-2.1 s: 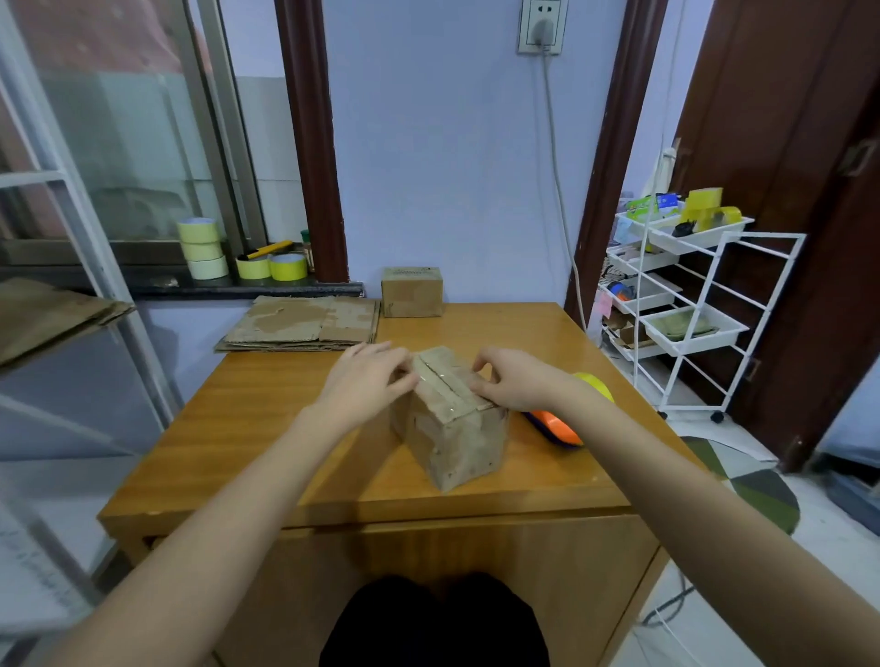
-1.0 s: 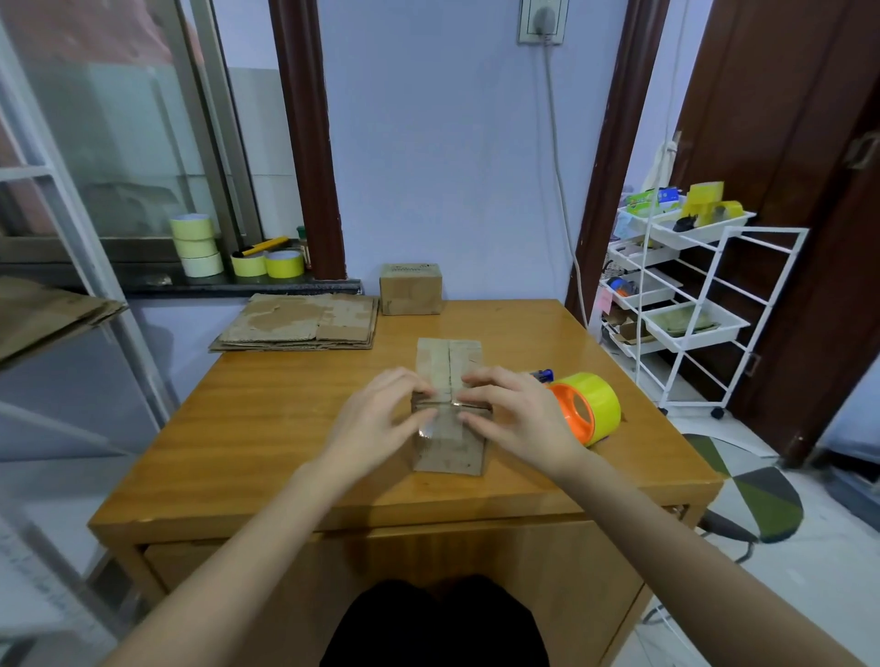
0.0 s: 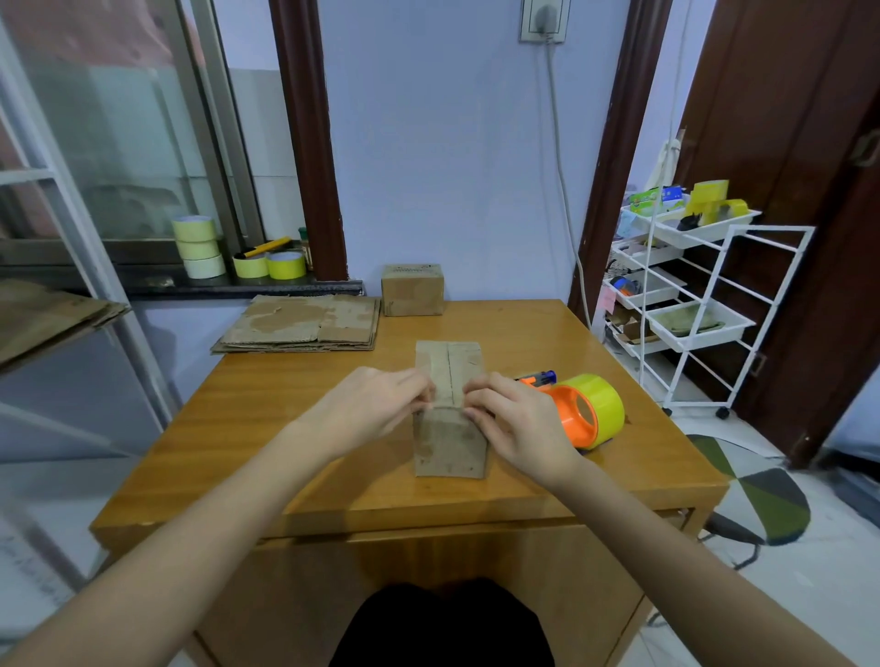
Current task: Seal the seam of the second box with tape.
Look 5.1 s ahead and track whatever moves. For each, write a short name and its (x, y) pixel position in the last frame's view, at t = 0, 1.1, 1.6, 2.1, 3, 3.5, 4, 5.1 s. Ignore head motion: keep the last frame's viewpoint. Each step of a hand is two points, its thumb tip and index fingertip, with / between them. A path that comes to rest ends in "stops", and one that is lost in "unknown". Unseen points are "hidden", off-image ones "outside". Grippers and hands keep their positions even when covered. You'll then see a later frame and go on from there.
left hand: (431, 400)/(425, 398) (419, 436)/(437, 411) (423, 445)/(437, 435) (439, 412)/(441, 401) (457, 430)/(438, 402) (440, 420)/(439, 406) (433, 407)/(442, 403) (445, 421)/(450, 400)
right hand: (469, 401)/(467, 403) (472, 433)/(466, 417) (452, 414)/(468, 399) (459, 414)/(467, 403) (463, 434)/(465, 404) (453, 431)/(464, 402) (461, 425)/(464, 402) (579, 402)/(613, 365)

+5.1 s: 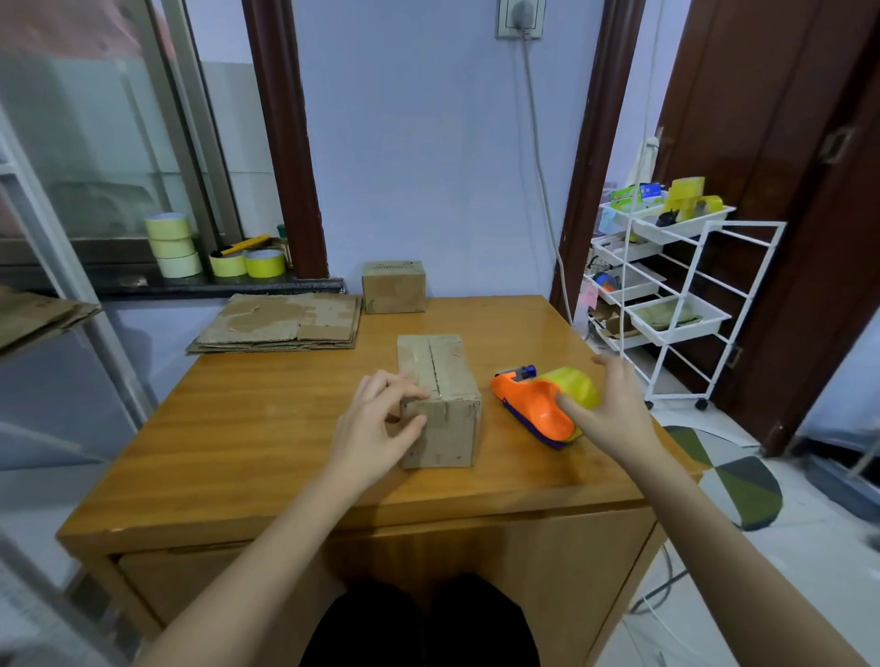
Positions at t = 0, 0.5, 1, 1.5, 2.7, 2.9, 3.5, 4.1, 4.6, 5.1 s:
orange and blue tape dispenser with yellow tape roll: (550, 404) (549, 404) (582, 393) (619, 389) (550, 372) (532, 374) (525, 379) (516, 377) (540, 357) (570, 357)
left hand: (423, 417)/(428, 396) (423, 416)/(427, 394) (481, 427)/(473, 379) (574, 389)/(574, 370) (450, 375)/(478, 394) (433, 369)/(461, 380) (451, 386)/(470, 400) (439, 388)/(458, 404) (442, 360)/(464, 384) (387, 360)/(398, 388)
right hand: (557, 395)/(590, 358) (553, 423)/(584, 402) (603, 408)/(629, 404) (663, 368)/(658, 356) (530, 372)/(593, 335) (517, 373)/(583, 339) (522, 378)/(573, 345) (509, 375)/(569, 345) (533, 337)/(609, 319) (566, 335)/(638, 318)

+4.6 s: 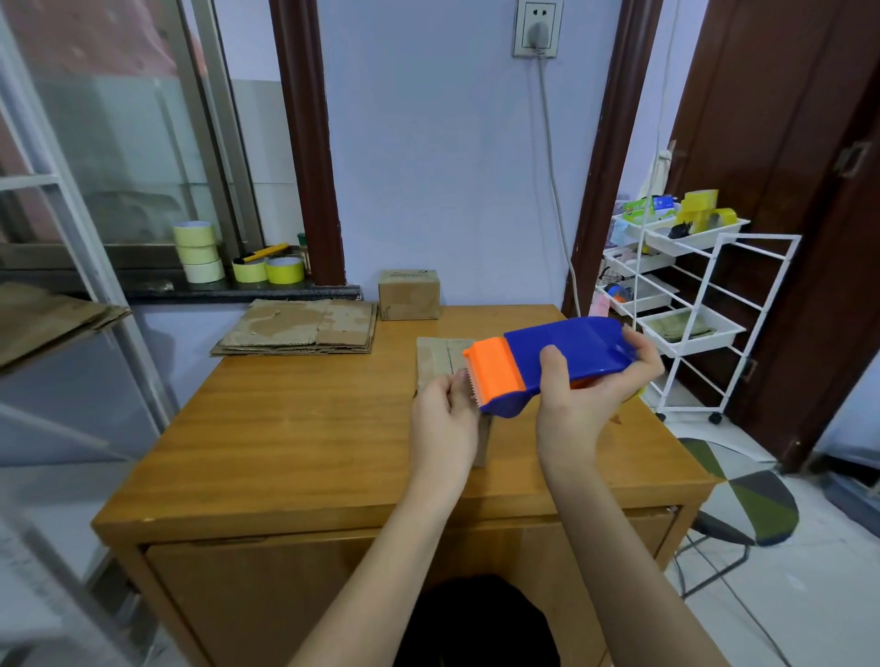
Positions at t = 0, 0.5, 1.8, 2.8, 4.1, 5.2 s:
orange and blue tape dispenser with yellow tape roll: (555, 362) (584, 363) (610, 356) (564, 395) (559, 403) (551, 403)
left hand: (460, 364)/(482, 387) (407, 362)/(417, 390) (396, 367)/(379, 402) (411, 397)/(415, 412) (447, 457)/(408, 398) (470, 402)/(474, 370)
right hand: (549, 343)/(623, 327) (580, 342)/(651, 326) (574, 355)/(631, 316) (546, 388)/(590, 367) (542, 387)/(584, 370) (535, 390)/(576, 374)

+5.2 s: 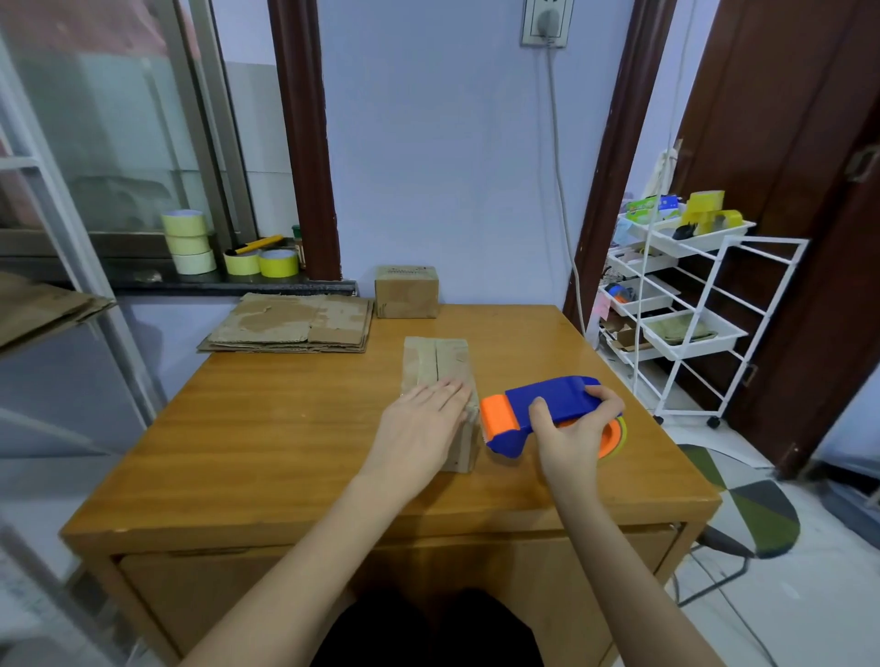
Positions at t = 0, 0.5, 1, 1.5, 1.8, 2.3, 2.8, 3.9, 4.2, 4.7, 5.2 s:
orange and blue tape dispenser with yellow tape roll: (553, 414) (561, 397) (560, 391) (547, 352) (534, 353) (542, 405) (548, 424) (557, 422) stops
right hand: (536, 399)/(581, 383) (537, 378)/(575, 358) (526, 371)/(562, 347) (514, 348)/(515, 303) (507, 384)/(505, 341) (543, 443)/(544, 392) (563, 464)/(552, 421) (497, 400)/(494, 411) (486, 389)/(474, 406) (482, 395)/(478, 411) (479, 414)/(473, 428)

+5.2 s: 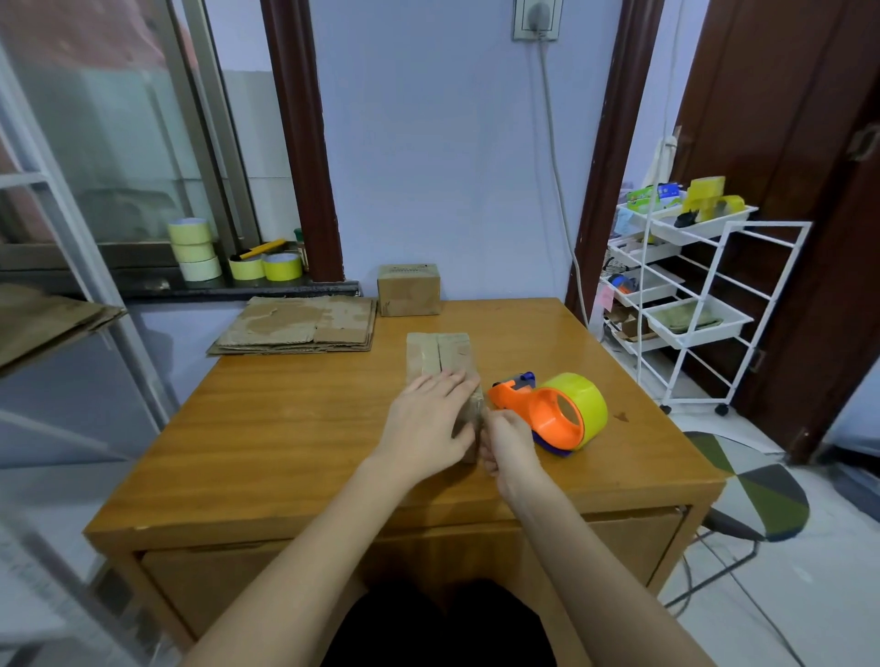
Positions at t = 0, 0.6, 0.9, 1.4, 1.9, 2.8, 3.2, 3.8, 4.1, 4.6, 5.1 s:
left hand: (477, 411)/(481, 360) (475, 390)/(481, 360) (478, 398)/(484, 359) (464, 418)/(482, 363) (461, 387)/(468, 363) (420, 408)/(427, 390) (420, 414)/(427, 387) (426, 423)/(430, 390) (435, 392)/(426, 397) (431, 405)/(423, 391) (453, 411)/(424, 393)
right hand: (483, 406)/(478, 419) (464, 425)/(478, 399) (467, 418)/(485, 389) (489, 430)/(479, 379) (504, 412)/(459, 372) (465, 405)/(458, 387) (465, 416)/(457, 388) (463, 420)/(454, 388) (467, 395)/(457, 391) (450, 410)/(456, 390) (483, 399)/(457, 388)

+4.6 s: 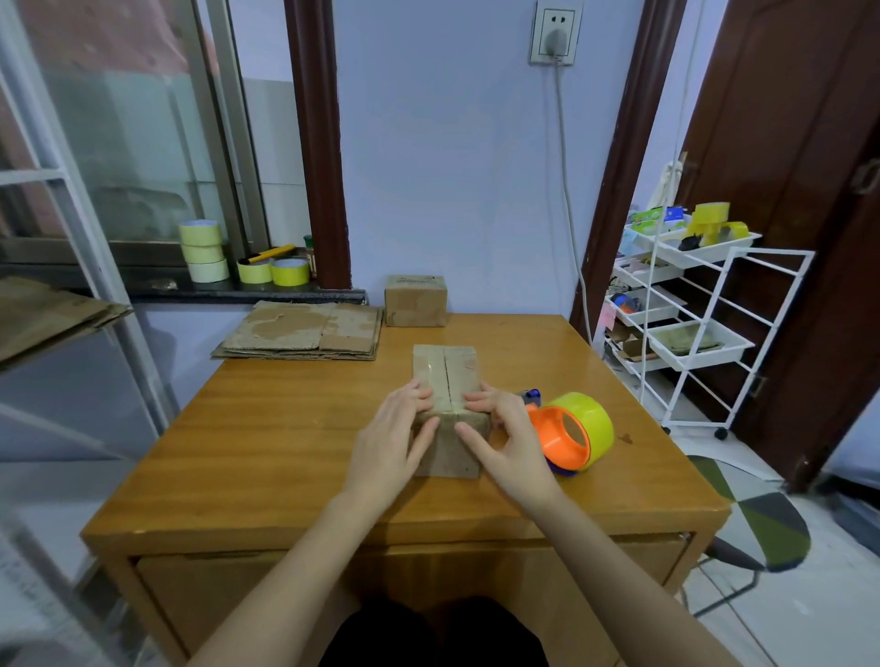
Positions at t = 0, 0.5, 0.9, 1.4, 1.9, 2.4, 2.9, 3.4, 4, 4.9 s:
small brown cardboard box: (448, 410) (448, 410) (448, 410) (449, 411) (450, 411) (452, 408) (454, 406) (450, 406) (458, 403) (459, 446)
left hand: (438, 420)/(430, 404) (460, 427)/(431, 406) (432, 418)/(431, 410) (422, 432)/(436, 403) (429, 434)/(437, 396) (466, 426)/(472, 384) (449, 387)/(438, 348) (454, 458)/(454, 346) (455, 438)/(443, 343) (434, 400)/(440, 368)
right hand: (457, 425)/(465, 406) (490, 415)/(465, 404) (472, 422)/(465, 401) (486, 417)/(467, 401) (482, 437)/(464, 403) (485, 453)/(497, 397) (444, 468)/(479, 379) (456, 460)/(485, 350) (471, 419)/(489, 349) (488, 415)/(483, 389)

